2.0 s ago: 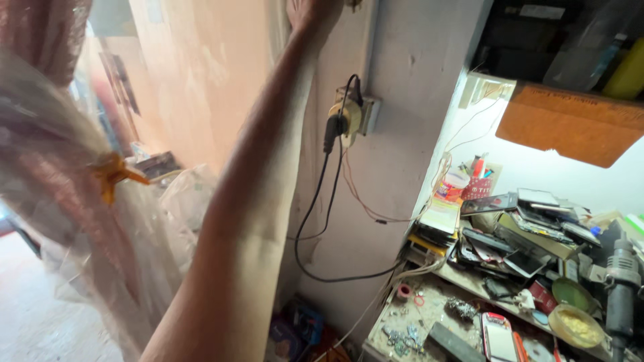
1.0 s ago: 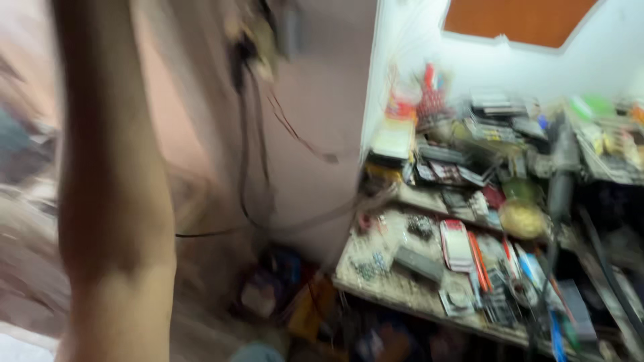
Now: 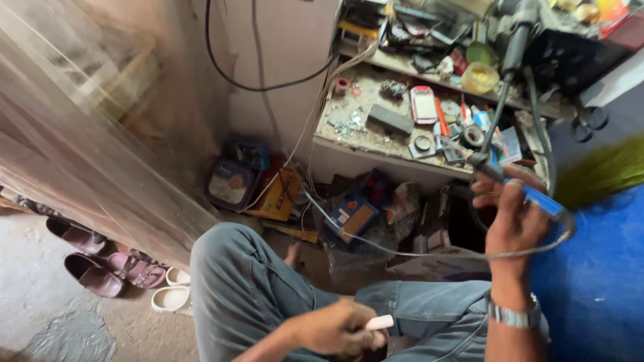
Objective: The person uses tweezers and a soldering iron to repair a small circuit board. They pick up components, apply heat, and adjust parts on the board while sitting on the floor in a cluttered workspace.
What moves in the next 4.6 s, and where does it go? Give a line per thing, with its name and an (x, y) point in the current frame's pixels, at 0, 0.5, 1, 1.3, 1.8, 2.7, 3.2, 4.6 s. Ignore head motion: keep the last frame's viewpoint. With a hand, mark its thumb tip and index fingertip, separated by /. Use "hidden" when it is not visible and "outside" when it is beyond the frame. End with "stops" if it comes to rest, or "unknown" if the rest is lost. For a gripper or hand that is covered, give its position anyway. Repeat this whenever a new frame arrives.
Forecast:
blue-handled soldering iron: (508, 183) (451, 167) (436, 171) (435, 168) (434, 167) (436, 165) (435, 165) (464, 155)
metal tweezers: (374, 324) (340, 143) (347, 132) (352, 135) (354, 136) (353, 137) (353, 136) (294, 202)
left hand: (378, 338)/(380, 333) (339, 124)/(356, 145) (360, 134)/(359, 133) (364, 137)/(362, 134) (364, 140)/(362, 134) (362, 140)/(362, 135) (364, 140)/(361, 135) (304, 203)/(304, 201)
right hand: (504, 187)/(504, 176) (447, 160)/(440, 152) (427, 170)/(429, 159) (425, 169)/(426, 157) (422, 166)/(424, 154) (424, 165)/(425, 152) (424, 164)/(425, 152) (448, 141)/(441, 139)

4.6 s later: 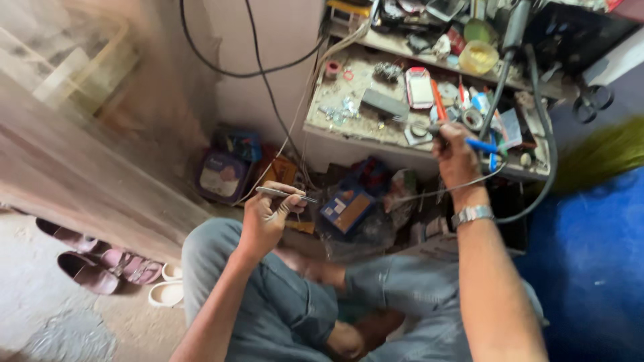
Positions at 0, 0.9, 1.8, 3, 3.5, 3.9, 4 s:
blue-handled soldering iron: (463, 141) (448, 150) (438, 147) (434, 152) (428, 161) stops
metal tweezers: (286, 194) (301, 220) (296, 221) (333, 107) (348, 133) stops
left hand: (296, 195)/(297, 193) (304, 219)/(306, 218) (303, 222)/(305, 225) (343, 103)/(341, 94) (357, 123)/(354, 115) stops
right hand: (446, 126)/(439, 124) (446, 142)/(438, 136) (435, 140)/(439, 143) (431, 144)/(436, 144) (420, 154)/(422, 153) stops

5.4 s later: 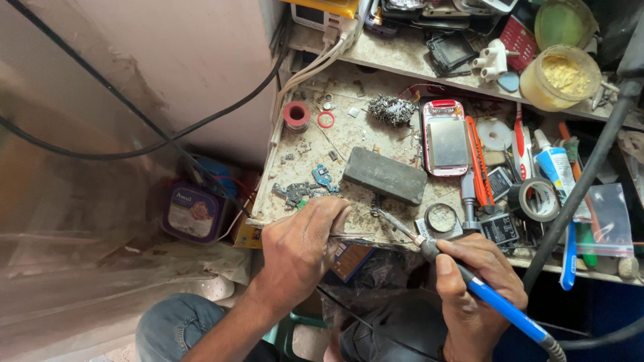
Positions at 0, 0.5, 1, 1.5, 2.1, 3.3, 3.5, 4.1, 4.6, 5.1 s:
blue-handled soldering iron: (459, 270) (458, 270) (460, 270) (462, 269) (461, 268) (473, 261) (471, 259) (469, 259) (473, 265) (470, 267)
metal tweezers: (337, 235) (337, 235) (335, 232) (332, 231) (332, 231) (286, 201) (281, 148) (294, 135) (309, 189) (336, 200)
left hand: (348, 213)/(343, 204) (349, 212)/(344, 204) (346, 209)/(341, 200) (346, 208)/(340, 198) (346, 207)/(338, 197) (309, 190)/(301, 184) (290, 155)/(281, 148) (293, 144)/(289, 125) (322, 183)/(341, 189) (352, 212)/(349, 197)
right hand: (440, 257)/(445, 242) (439, 256)/(445, 241) (441, 256)/(446, 240) (444, 253)/(447, 242) (442, 253)/(447, 239) (464, 250)/(463, 237) (463, 244)/(462, 233) (461, 243)/(460, 232) (464, 250)/(463, 237) (462, 252)/(460, 240)

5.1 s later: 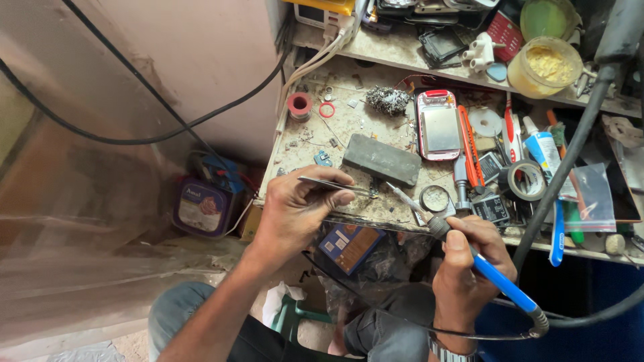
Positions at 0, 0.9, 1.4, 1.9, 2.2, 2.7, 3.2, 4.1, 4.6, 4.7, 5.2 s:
metal tweezers: (336, 185) (348, 215) (340, 216) (320, 230) (302, 215) (314, 224) (316, 224) (331, 213) (303, 218) stops
left hand: (350, 196)/(348, 181) (330, 247)/(346, 233) (324, 250)/(336, 237) (309, 249)/(328, 225) (323, 215)/(316, 197) (334, 221)/(321, 207) (332, 221)/(324, 208) (314, 253)/(333, 229) (322, 220)/(313, 202) stops
right hand: (454, 233)/(453, 223) (452, 233)/(453, 224) (452, 234)/(451, 226) (454, 234)/(453, 226) (451, 234)/(451, 226) (450, 234)/(450, 226) (449, 233)/(449, 226) (450, 234)/(451, 226) (436, 233)/(440, 225) stops

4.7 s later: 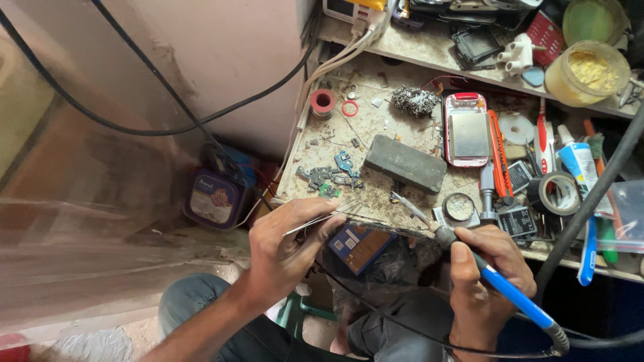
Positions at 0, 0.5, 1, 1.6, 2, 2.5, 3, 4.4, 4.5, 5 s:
blue-handled soldering iron: (473, 259) (473, 260) (472, 259) (470, 260) (450, 262) (448, 261) (448, 262) stops
metal tweezers: (321, 220) (325, 218) (323, 214) (322, 205) (324, 196) stops
left hand: (340, 222)/(332, 204) (342, 222)/(337, 205) (340, 218)/(337, 202) (336, 212)/(335, 198) (338, 204)/(337, 192) stops
right hand: (456, 243)/(461, 235) (456, 242)/(461, 234) (455, 242)/(462, 234) (452, 243)/(457, 233) (428, 246)/(437, 231) (424, 246)/(433, 231) (425, 247)/(435, 231) stops

